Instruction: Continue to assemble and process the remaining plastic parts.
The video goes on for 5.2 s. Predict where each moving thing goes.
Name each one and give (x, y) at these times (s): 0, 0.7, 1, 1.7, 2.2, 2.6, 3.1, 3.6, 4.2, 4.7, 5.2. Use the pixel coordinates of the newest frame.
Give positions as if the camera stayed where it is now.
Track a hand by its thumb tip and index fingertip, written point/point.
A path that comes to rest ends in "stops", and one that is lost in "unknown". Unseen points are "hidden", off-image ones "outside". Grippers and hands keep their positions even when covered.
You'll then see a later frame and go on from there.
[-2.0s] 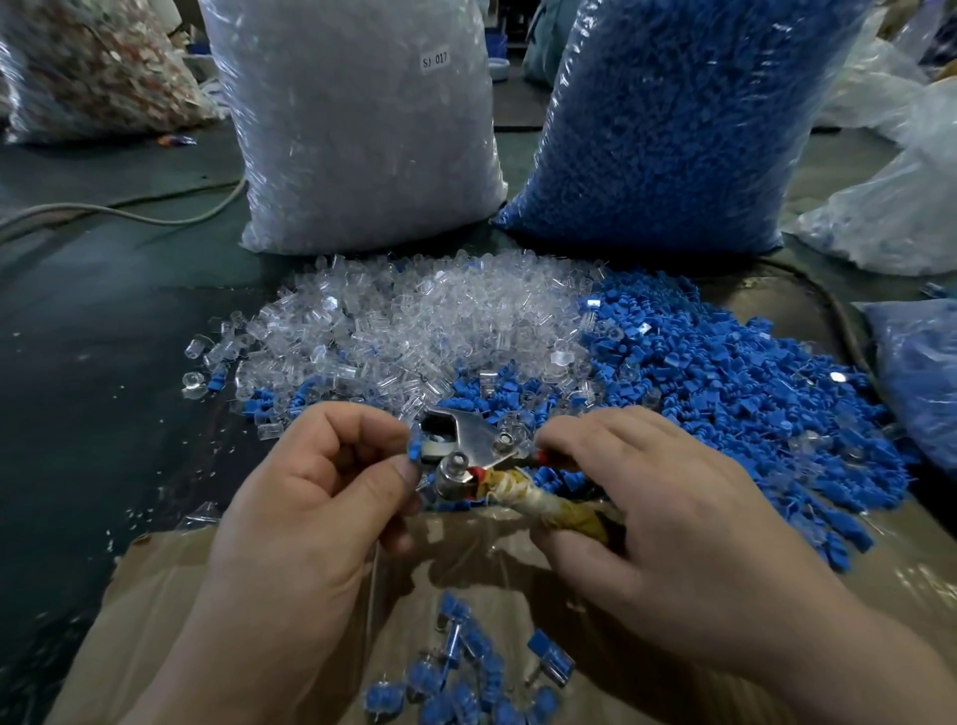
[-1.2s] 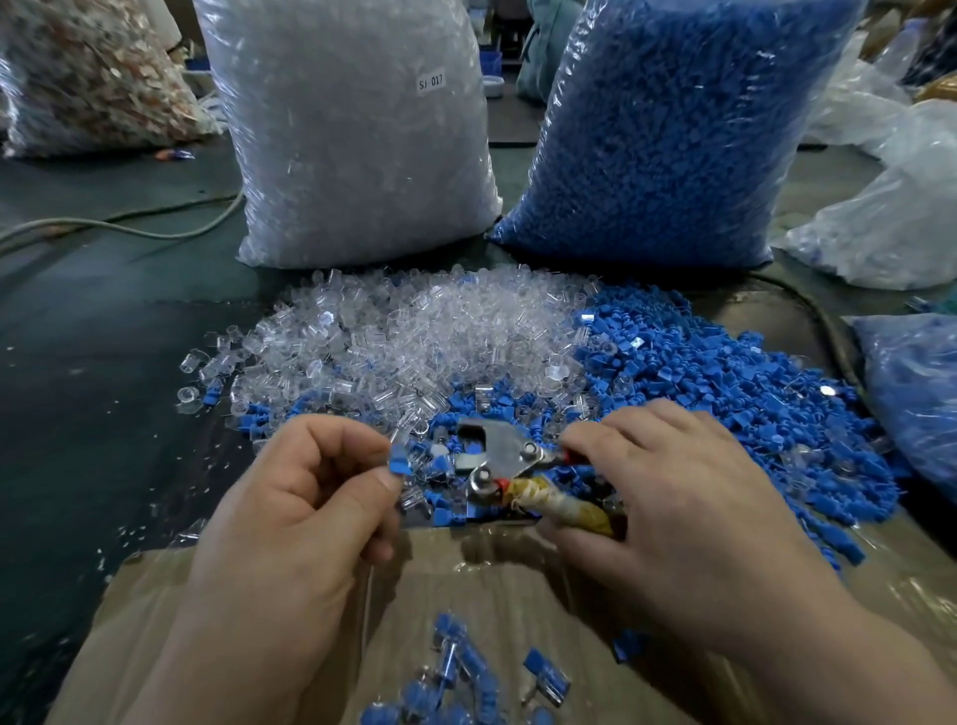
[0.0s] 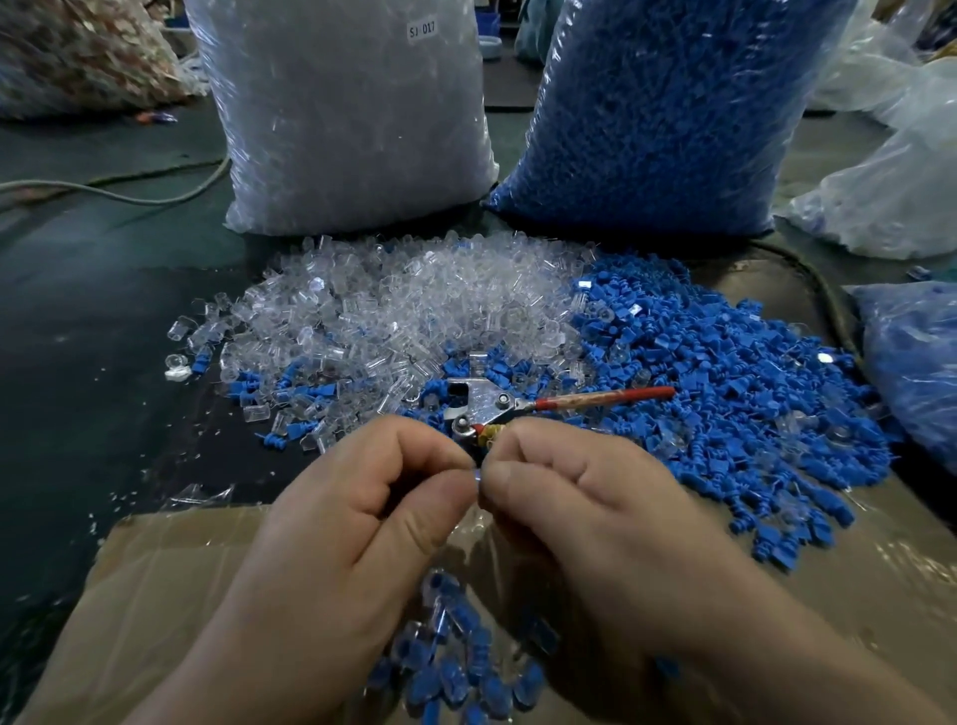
clear plastic cap: hidden hidden hidden hidden hidden hidden hidden hidden (413, 454) (435, 435) (436, 445)
left hand: (474, 483)/(480, 473) (451, 548)/(459, 555) (464, 535)/(446, 571) (466, 539)/(466, 543) (481, 557)/(458, 562) (316, 456)/(266, 435) (402, 493)/(406, 483) (435, 491)/(441, 483) (404, 459)/(416, 442) (413, 465)/(424, 441) (428, 470)/(430, 465)
right hand: (476, 469)/(490, 513) (891, 256)/(832, 332) outside/(734, 509) (700, 481)/(753, 464) (677, 547)/(702, 421) (734, 640)/(739, 477) (586, 514)/(634, 522) (494, 454)/(493, 456) (575, 457)/(544, 426) (556, 475)/(590, 471) (518, 476)/(538, 481)

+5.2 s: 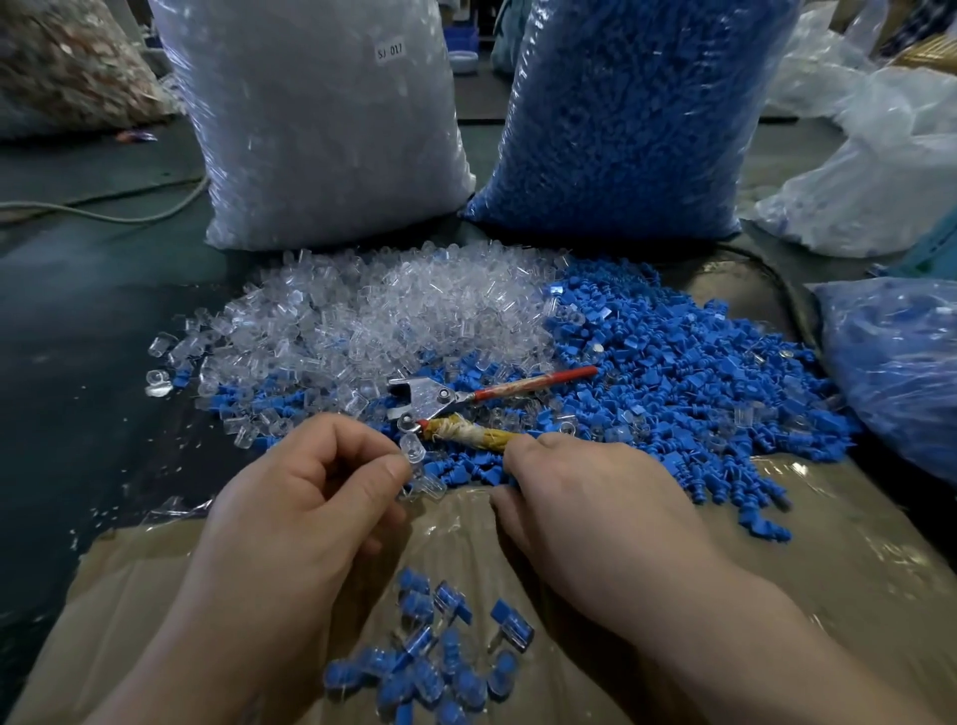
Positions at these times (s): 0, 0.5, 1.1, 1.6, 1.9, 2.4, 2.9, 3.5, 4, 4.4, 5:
pliers with red and taped yellow handles: (468, 414) (468, 414) (468, 414) (468, 414) (468, 414) (468, 414) (464, 413) (469, 431) (476, 443) (484, 450) (503, 413)
clear plastic cap: (411, 447) (421, 464) (433, 483) (433, 486) (435, 477) (423, 464) (412, 450) (375, 436) (377, 435) (380, 432) (370, 432)
small blue plastic insert: hidden hidden hidden (433, 483) (433, 473) (427, 472) (415, 458) (377, 438) (376, 441) (378, 442) (370, 442)
left hand: (404, 471)/(405, 466) (412, 489)/(412, 445) (446, 490)/(443, 454) (428, 520)/(435, 471) (436, 524)/(432, 461) (432, 508)/(422, 451) (414, 490)/(413, 445) (383, 465)/(376, 424) (376, 464)/(374, 428) (387, 468)/(369, 424) (362, 456)/(365, 438)
right hand: (493, 474)/(511, 478) (507, 465)/(453, 464) (444, 489)/(417, 467) (443, 485)/(430, 470) (446, 490)/(436, 463) (492, 450)/(515, 354) (499, 449)/(510, 376) (533, 498)/(494, 383) (557, 516)/(495, 396) (541, 518)/(490, 411) (543, 473)/(539, 379)

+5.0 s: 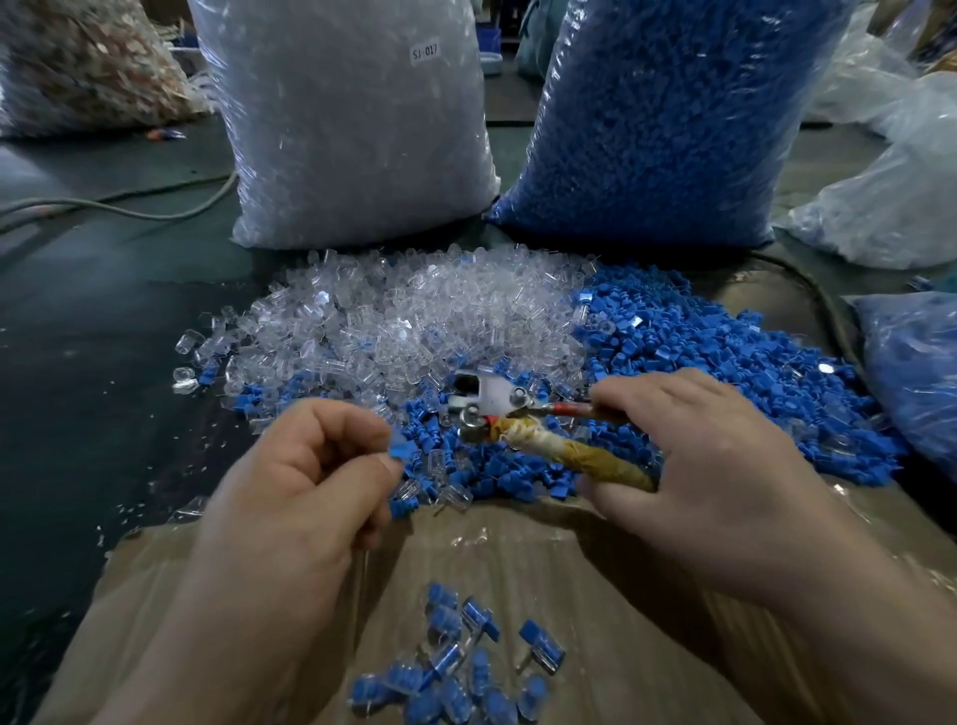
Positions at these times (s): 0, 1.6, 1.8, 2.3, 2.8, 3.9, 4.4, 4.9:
clear plastic cap: (399, 441) (466, 505) (466, 517) (476, 514) (496, 502) (478, 491) (476, 492) (486, 482)
small blue plastic insert: (399, 451) (467, 504) (467, 508) (479, 502) (496, 494) (478, 494) (467, 500) (480, 498)
right hand: (577, 489)/(571, 390) (475, 501)/(491, 522) (467, 500)/(494, 529) (474, 504)/(503, 537) (497, 504)/(513, 532) (492, 504)/(472, 468) (478, 515)/(467, 482) (494, 501)/(480, 485)

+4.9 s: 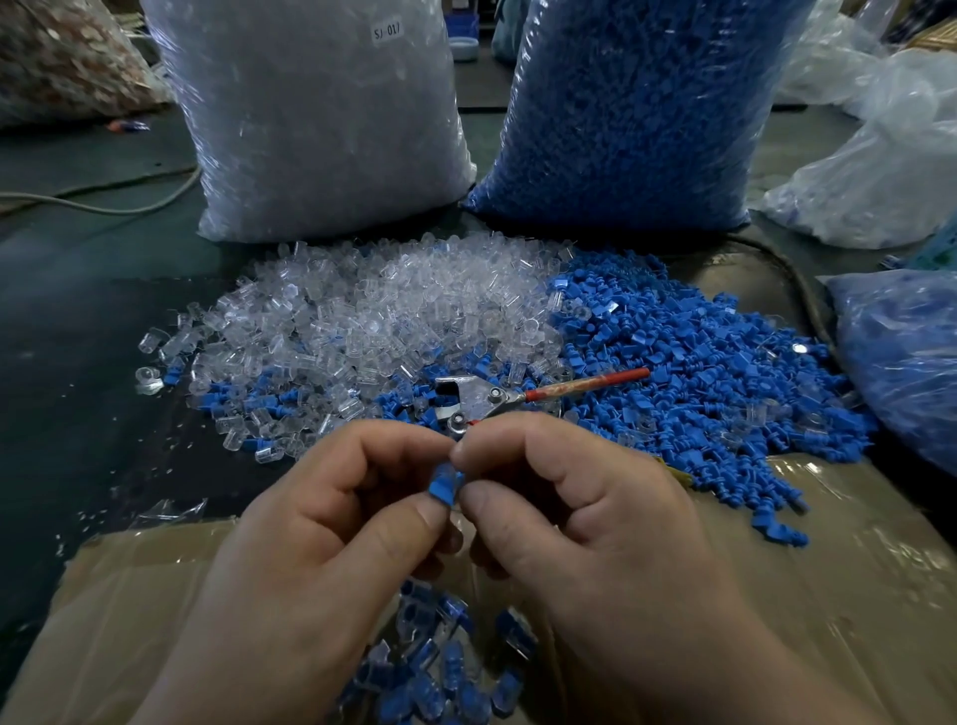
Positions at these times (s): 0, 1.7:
clear plastic cap: (449, 474) (457, 535)
small blue plastic insert: (443, 490) (459, 543)
left hand: (442, 542)/(470, 496) (461, 535)/(504, 479)

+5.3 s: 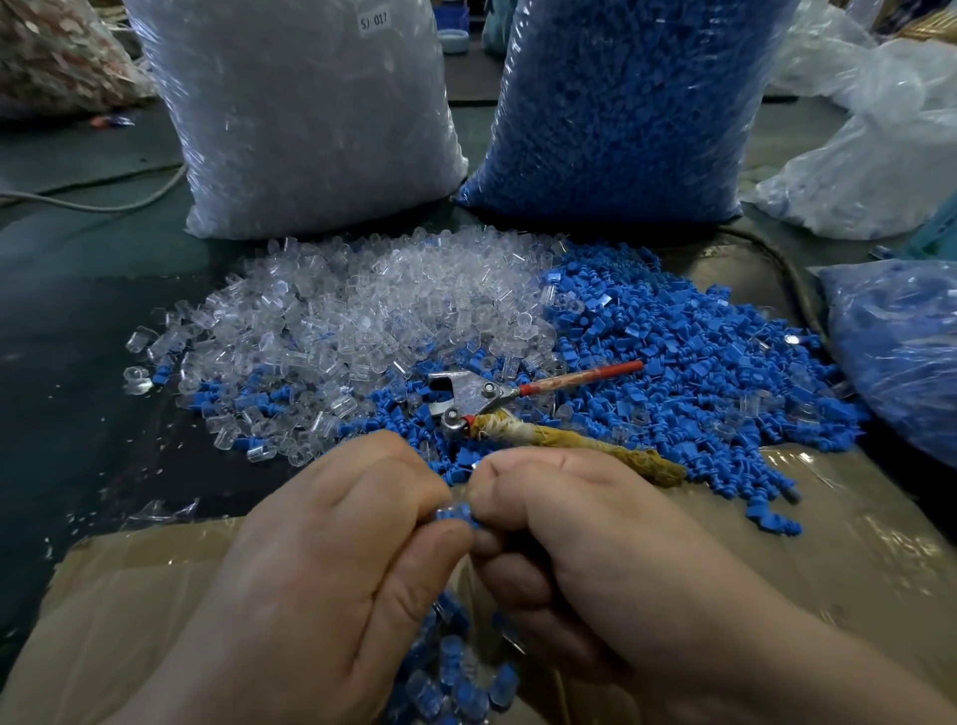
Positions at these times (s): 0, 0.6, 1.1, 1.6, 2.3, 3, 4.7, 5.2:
clear plastic cap: hidden hidden hidden hidden (483, 445) (477, 434) (444, 463) (430, 464)

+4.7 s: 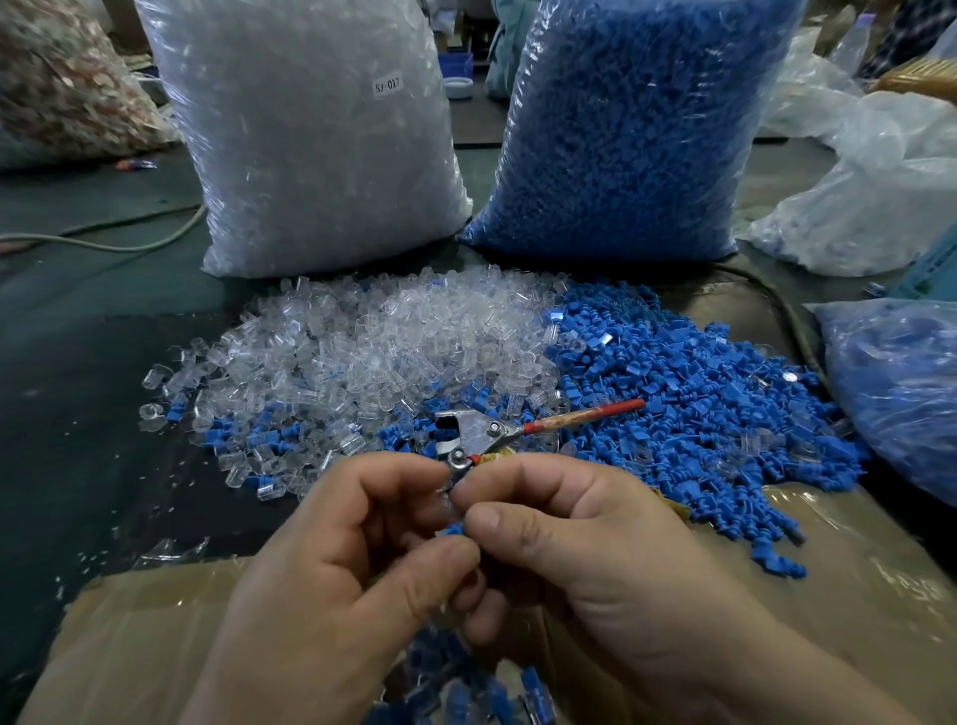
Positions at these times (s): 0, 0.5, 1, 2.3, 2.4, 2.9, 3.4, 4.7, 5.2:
pliers with red and taped yellow handles: (514, 442) (514, 442) (514, 442) (486, 468) (480, 479) (477, 490) (480, 492) (519, 456) (519, 456)
clear plastic cap: (453, 510) (439, 510) (445, 520) (395, 458) (393, 465) (385, 457) (385, 460) (447, 519) hidden
small blue plastic insert: hidden (438, 519) (445, 523) (393, 474) (392, 479) (385, 456) (382, 460) (447, 522) hidden
right hand: (457, 526)/(446, 514) (451, 525)/(447, 524) (446, 518)/(446, 517) (503, 528)/(496, 451) (502, 540)/(491, 456) (493, 551)/(486, 457) (485, 546)/(481, 473) (451, 516)/(478, 544) (473, 525)/(485, 492)

